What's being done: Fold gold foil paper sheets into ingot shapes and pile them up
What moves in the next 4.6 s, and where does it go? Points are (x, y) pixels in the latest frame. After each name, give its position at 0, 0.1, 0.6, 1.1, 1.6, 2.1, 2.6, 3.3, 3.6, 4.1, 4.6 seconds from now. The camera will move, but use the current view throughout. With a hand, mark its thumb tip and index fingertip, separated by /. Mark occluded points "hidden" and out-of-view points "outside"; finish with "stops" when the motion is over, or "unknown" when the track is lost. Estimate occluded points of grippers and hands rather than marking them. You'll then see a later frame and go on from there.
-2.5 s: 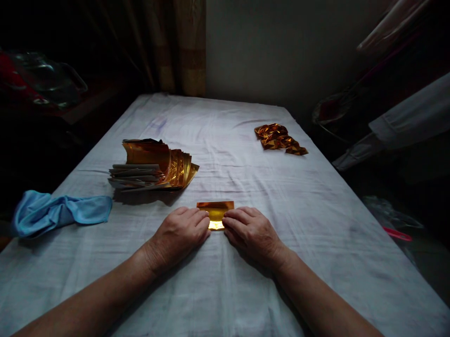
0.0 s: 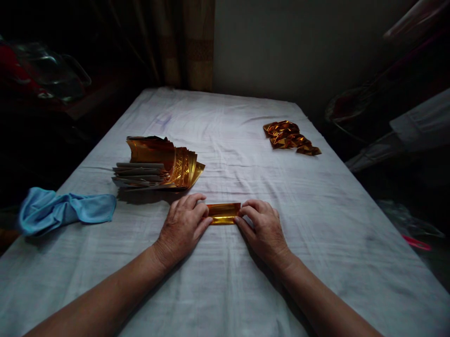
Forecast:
gold foil paper sheet: (223, 213) (223, 214) (220, 212) (221, 212) (223, 214) (222, 212) (222, 212) (214, 212) stops
left hand: (208, 216)/(205, 218) (209, 217)/(207, 219) (212, 219)/(207, 220) (212, 219)/(206, 220) (212, 219)/(206, 220) (209, 223)/(213, 221) (223, 241)/(225, 218) (193, 235)/(203, 219) (198, 237)/(206, 221) (197, 238)/(204, 219) (224, 247)/(221, 220)
right hand: (238, 215)/(239, 216) (238, 215)/(239, 218) (227, 215)/(235, 214) (230, 213)/(238, 214) (242, 225)/(236, 210) (235, 243)/(235, 214) (234, 244)/(235, 215) (239, 242)/(242, 214) (210, 251)/(210, 218) (216, 243)/(220, 215) (224, 239)/(228, 213)

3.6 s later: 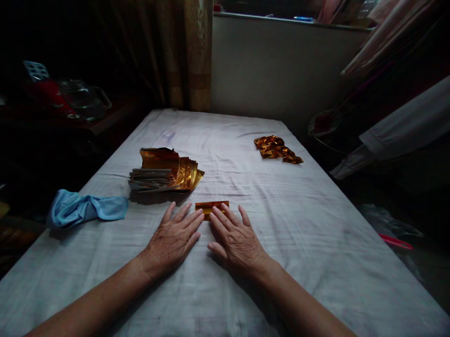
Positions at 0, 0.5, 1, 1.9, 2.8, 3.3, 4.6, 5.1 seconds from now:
gold foil paper sheet: (212, 209) (211, 210) (213, 209) (214, 211) (215, 213) (214, 216) (218, 218) (218, 219)
left hand: (199, 231)/(206, 218) (198, 232)/(204, 217) (221, 239)/(219, 218) (193, 223)/(192, 214) (200, 215)/(198, 218) (204, 214)/(199, 211) (197, 211)/(198, 201) (195, 212)/(199, 209)
right hand: (210, 243)/(210, 215) (215, 237)/(218, 214) (222, 234)/(225, 212) (223, 234)/(228, 213) (236, 221)/(236, 203) (235, 220)/(233, 205) (235, 212)/(237, 209) (235, 212)/(237, 210)

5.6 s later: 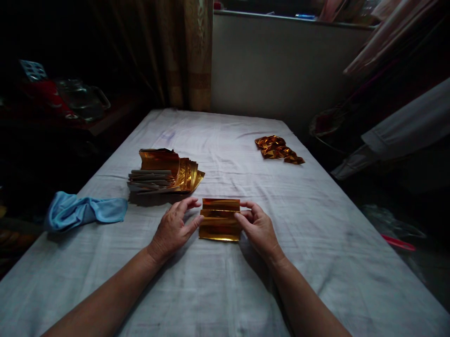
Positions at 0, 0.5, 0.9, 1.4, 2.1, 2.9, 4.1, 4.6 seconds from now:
gold foil paper sheet: (220, 219) (219, 220) (217, 220) (214, 219) (210, 220) (220, 201) (222, 204) (229, 214)
left hand: (199, 216)/(197, 202) (200, 215)/(199, 202) (198, 214)/(197, 203) (197, 211)/(196, 202) (199, 200)/(198, 202) (211, 185)/(212, 180) (207, 199)/(209, 199) (215, 201)/(218, 195)
right hand: (235, 213)/(237, 206) (233, 213)/(235, 208) (232, 214)/(233, 209) (234, 216)/(233, 220) (230, 220)/(230, 218) (245, 212)/(247, 201) (240, 219)/(234, 211) (238, 222)/(236, 212)

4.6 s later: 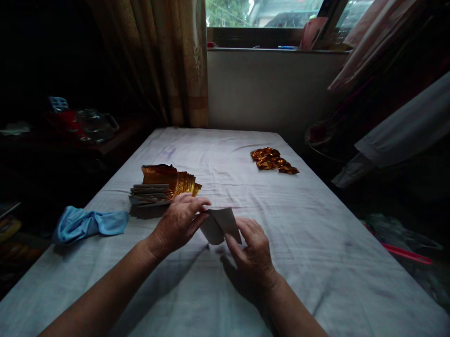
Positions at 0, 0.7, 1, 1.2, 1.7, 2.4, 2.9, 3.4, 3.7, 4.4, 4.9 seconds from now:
gold foil paper sheet: (221, 225) (219, 235) (221, 234) (223, 237) (229, 249) (212, 227) (213, 233) (215, 233) (216, 230) stops
left hand: (207, 212)/(210, 207) (218, 226)/(233, 202) (216, 225)/(220, 193) (218, 229)/(214, 194) (215, 227)/(217, 211) (198, 223)/(203, 218) (196, 241)/(206, 235) (205, 247)/(209, 245) (202, 241)/(205, 243) (202, 228)/(196, 237) (202, 228)/(196, 234)
right hand: (230, 232)/(227, 222) (228, 229)/(223, 226) (231, 225)/(228, 227) (233, 222)/(230, 224) (228, 227)/(223, 221) (228, 244)/(215, 232) (230, 253)/(223, 238) (227, 259)/(224, 238) (233, 247)/(226, 239) (233, 231)/(233, 238) (232, 232)/(233, 239)

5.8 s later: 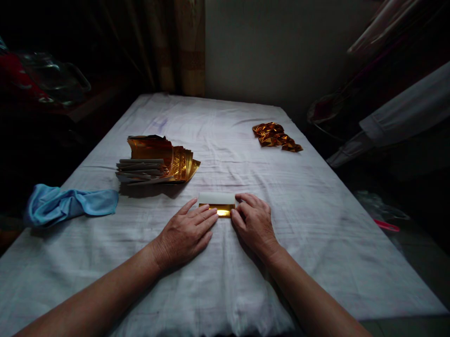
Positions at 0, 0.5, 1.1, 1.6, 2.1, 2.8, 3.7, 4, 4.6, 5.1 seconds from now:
gold foil paper sheet: (217, 205) (216, 205) (217, 206) (217, 205) (217, 205) (221, 206) (215, 206) (217, 205) (222, 219) (214, 213)
left hand: (211, 231)/(221, 218) (210, 232)/(220, 218) (209, 232)/(218, 218) (187, 229)/(195, 214) (223, 244)/(223, 219) (210, 213)/(210, 215) (203, 202)/(207, 206) (212, 217)/(212, 206) (208, 219)/(218, 215) (205, 225)/(207, 220)
right hand: (235, 210)/(234, 216) (231, 214)/(228, 202) (229, 237)/(225, 211) (231, 235)/(229, 210) (231, 233)/(229, 210) (238, 197)/(229, 188) (220, 188)/(214, 179) (221, 192)/(217, 183) (242, 212)/(228, 208) (228, 224)/(223, 218)

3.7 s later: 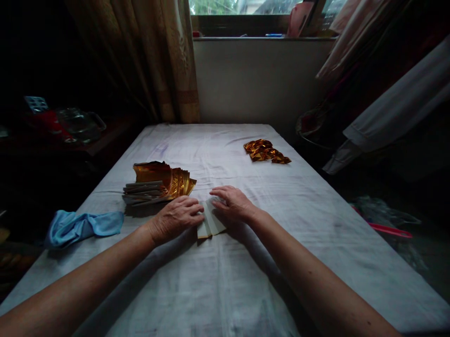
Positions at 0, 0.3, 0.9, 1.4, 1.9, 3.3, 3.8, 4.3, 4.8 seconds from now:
gold foil paper sheet: (210, 221) (212, 219) (217, 233) (209, 227) (207, 221) stops
left hand: (198, 217)/(203, 221) (207, 231)/(207, 220) (204, 233)/(214, 229) (200, 239)/(203, 234) (195, 227)/(196, 225) (215, 270)/(218, 235) (214, 268)/(218, 235) stops
right hand: (215, 203)/(210, 195) (216, 207)/(213, 199) (236, 225)/(223, 222) (222, 237)/(218, 231) (222, 224)/(221, 225) (222, 219)/(220, 220) (225, 216)/(223, 214) (225, 224)/(220, 218) (224, 224)/(221, 218)

